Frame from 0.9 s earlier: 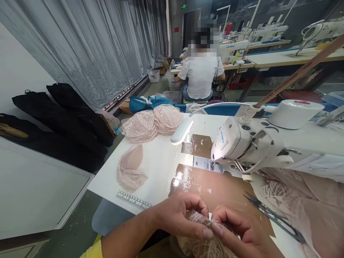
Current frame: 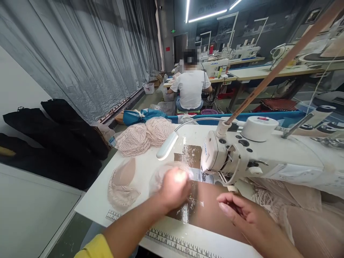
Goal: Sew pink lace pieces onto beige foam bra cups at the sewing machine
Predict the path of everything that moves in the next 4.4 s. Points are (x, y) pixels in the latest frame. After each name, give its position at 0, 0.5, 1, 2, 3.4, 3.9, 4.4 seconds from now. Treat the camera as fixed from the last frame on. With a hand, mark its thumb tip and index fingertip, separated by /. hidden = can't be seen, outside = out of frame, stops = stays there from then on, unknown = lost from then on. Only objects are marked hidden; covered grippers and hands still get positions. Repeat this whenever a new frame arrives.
beige foam bra cup with pink lace: (164, 179) (187, 201) (187, 192) (185, 182) (156, 187) (128, 183) (128, 183)
beige foam bra cup with pink lace: (123, 183) (123, 183) (123, 183) (123, 183) (193, 238) (191, 246) (188, 253)
left hand: (185, 182)/(184, 189) (201, 196)/(203, 199) (202, 187)/(205, 185) (196, 181)/(202, 174) (169, 211)/(173, 204) (152, 231)/(154, 198) outside/(181, 248)
right hand: (222, 202)/(219, 203) (220, 205)/(203, 195) (221, 197)/(204, 185) (216, 193)/(205, 182) (192, 248)/(176, 223) unknown

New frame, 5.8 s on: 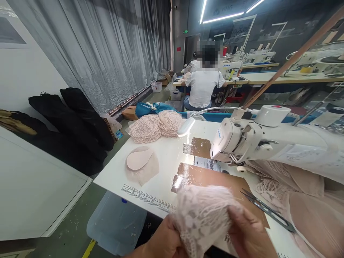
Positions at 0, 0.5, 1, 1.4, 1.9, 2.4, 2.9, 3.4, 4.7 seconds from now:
beige foam bra cup with pink lace: (203, 215) (202, 235) (202, 232) (203, 229) (206, 227) (206, 217) (182, 164) (189, 169) (193, 164)
left hand: (200, 251)/(191, 241) (200, 248)/(196, 229) (201, 223)/(198, 220) (200, 207)/(197, 218) (206, 219)/(207, 216) (206, 191)/(198, 198) (213, 165)/(201, 169) (212, 176)/(209, 181) (199, 167)/(205, 160)

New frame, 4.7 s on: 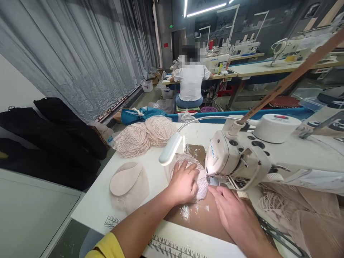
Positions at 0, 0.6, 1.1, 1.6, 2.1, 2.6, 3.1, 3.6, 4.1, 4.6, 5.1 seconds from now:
beige foam bra cup with pink lace: (188, 176) (201, 228) (201, 220) (192, 205) (185, 198) (186, 199) (186, 198) (187, 196) (188, 180) (186, 174) (185, 172)
left hand: (194, 184)/(200, 173) (203, 210)/(207, 201) (209, 209)/(210, 186) (196, 199)/(207, 184) (201, 202)/(198, 205) (201, 208)/(201, 207) (200, 202)/(207, 194) (196, 197)/(209, 188) (198, 184)/(205, 178) (202, 189)/(208, 185) (199, 184)/(205, 180)
right hand: (222, 198)/(210, 188) (222, 202)/(209, 194) (223, 203)/(210, 191) (223, 199)/(209, 190) (228, 201)/(216, 195) (233, 226)/(215, 216) (236, 228)/(211, 213) (232, 219)/(212, 212) (225, 202)/(208, 191) (226, 197)/(208, 184) (222, 195)/(208, 184)

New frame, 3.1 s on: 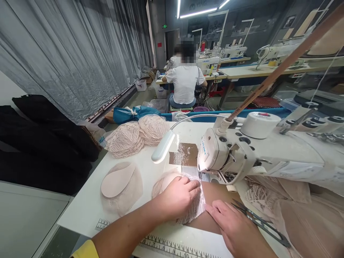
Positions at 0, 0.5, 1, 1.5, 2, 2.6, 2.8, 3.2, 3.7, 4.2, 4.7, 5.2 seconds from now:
beige foam bra cup with pink lace: (180, 195) (180, 193) (181, 177) (179, 171) (179, 169) (183, 198) (182, 198) (182, 200) (183, 192) (183, 183) (182, 178) (181, 176)
left hand: (193, 197)/(200, 190) (189, 194)/(201, 184) (191, 180)/(198, 175) (194, 185)/(201, 181) (191, 180)/(197, 177) (194, 192)/(187, 191) (196, 195)/(190, 192) (197, 195)/(200, 186) (192, 193)/(200, 182) (195, 187)/(200, 182) (195, 184)/(199, 177) (197, 196)/(199, 186)
right hand: (226, 220)/(203, 208) (222, 212)/(204, 207) (216, 196)/(200, 187) (217, 191)/(200, 181) (214, 190)/(200, 181) (212, 189)/(202, 183) (213, 190)/(201, 183) (216, 195)/(201, 186) (215, 190)/(201, 181) (213, 188)/(201, 180) stops

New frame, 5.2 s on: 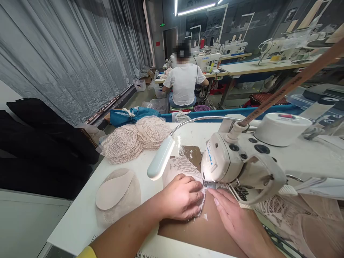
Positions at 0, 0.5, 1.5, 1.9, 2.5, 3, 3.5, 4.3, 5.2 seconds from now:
beige foam bra cup with pink lace: (183, 185) (184, 185) (184, 183) (184, 183) (183, 181) (184, 183) (185, 184) (183, 182) (181, 178)
left hand: (202, 209)/(204, 196) (199, 206)/(202, 201) (198, 205)/(202, 197) (197, 207)/(197, 202) (197, 205)/(190, 205) (195, 218)/(190, 213) (198, 206)/(193, 207) (202, 203)/(206, 197) (201, 194)/(202, 187)
right hand: (220, 199)/(207, 189) (220, 208)/(201, 198) (224, 203)/(207, 191) (221, 210)/(202, 201) (209, 209)/(205, 201) (212, 217)/(201, 213) (213, 220)/(203, 218) (216, 216)/(203, 209) (223, 204)/(205, 191)

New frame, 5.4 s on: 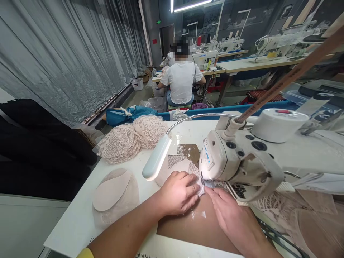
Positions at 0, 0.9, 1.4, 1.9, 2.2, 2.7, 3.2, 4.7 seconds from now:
beige foam bra cup with pink lace: (115, 195) (115, 195) (115, 195) (115, 195) (114, 199) (191, 235) (192, 225) (192, 220)
beige foam bra cup with pink lace: (179, 176) (177, 175) (174, 166) (169, 165) (166, 164) stops
left hand: (200, 197)/(201, 189) (199, 196)/(203, 190) (189, 182)/(194, 174) (168, 184)/(167, 173) (112, 186)/(111, 181) (183, 225)/(189, 209) (187, 195)/(185, 192) (201, 204)/(205, 185)
right hand: (219, 199)/(206, 187) (218, 200)/(203, 186) (214, 200)/(203, 189) (212, 202)/(203, 192) (211, 202)/(202, 192) (217, 217)/(210, 220) (210, 216)/(212, 222) (210, 202)/(204, 189)

